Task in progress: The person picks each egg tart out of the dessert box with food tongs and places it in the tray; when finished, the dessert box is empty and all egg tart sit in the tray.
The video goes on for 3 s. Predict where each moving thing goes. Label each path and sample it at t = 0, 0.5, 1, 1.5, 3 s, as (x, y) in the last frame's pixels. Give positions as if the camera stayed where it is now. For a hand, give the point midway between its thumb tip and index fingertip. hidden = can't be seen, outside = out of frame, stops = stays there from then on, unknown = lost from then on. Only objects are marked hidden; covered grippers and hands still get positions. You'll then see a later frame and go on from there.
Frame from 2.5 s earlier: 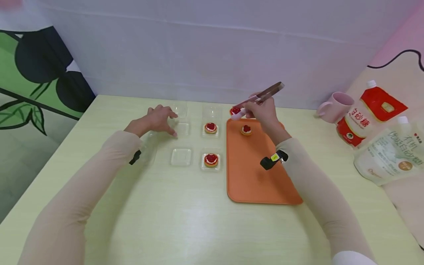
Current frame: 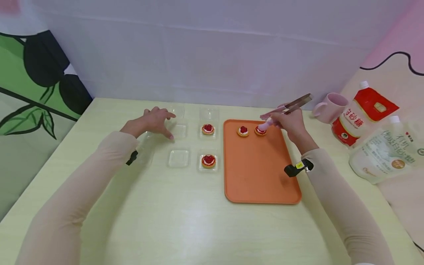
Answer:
pink-tipped metal food tongs: (286, 110) (270, 106) (247, 104) (232, 109) hidden
left hand: (169, 127) (182, 124) (197, 129) (199, 129) unknown
right hand: (267, 111) (251, 109) (229, 108) (215, 113) unknown

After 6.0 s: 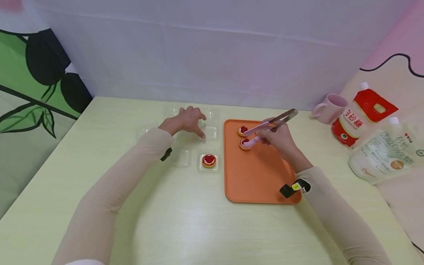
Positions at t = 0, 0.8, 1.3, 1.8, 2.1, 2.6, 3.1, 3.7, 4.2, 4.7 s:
pink-tipped metal food tongs: (271, 126) (259, 129) (242, 135) (231, 140) (229, 142) (228, 142) (229, 142) (260, 124) (290, 123) (284, 128)
egg tart with red topping: (209, 160) (209, 160) (209, 160) (209, 160) (209, 160) (211, 159) (211, 160) (235, 138) (266, 134) (262, 141)
left hand: (200, 128) (203, 146) (201, 157) stops
right hand: (253, 128) (240, 132) (225, 139) (215, 145) (214, 146) (212, 147) (213, 147) (241, 127) (270, 125) (267, 130)

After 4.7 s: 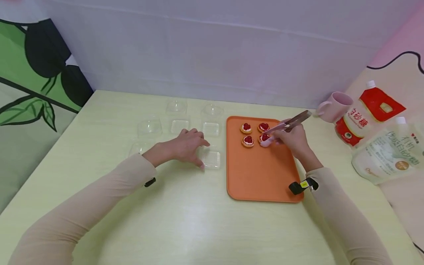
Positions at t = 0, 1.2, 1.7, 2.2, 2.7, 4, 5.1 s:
pink-tipped metal food tongs: (288, 126) (292, 123) (294, 122) (294, 119) (291, 108) (290, 120) hidden
right hand: (270, 128) (272, 125) (274, 117) (281, 112) (299, 102) (281, 117) unknown

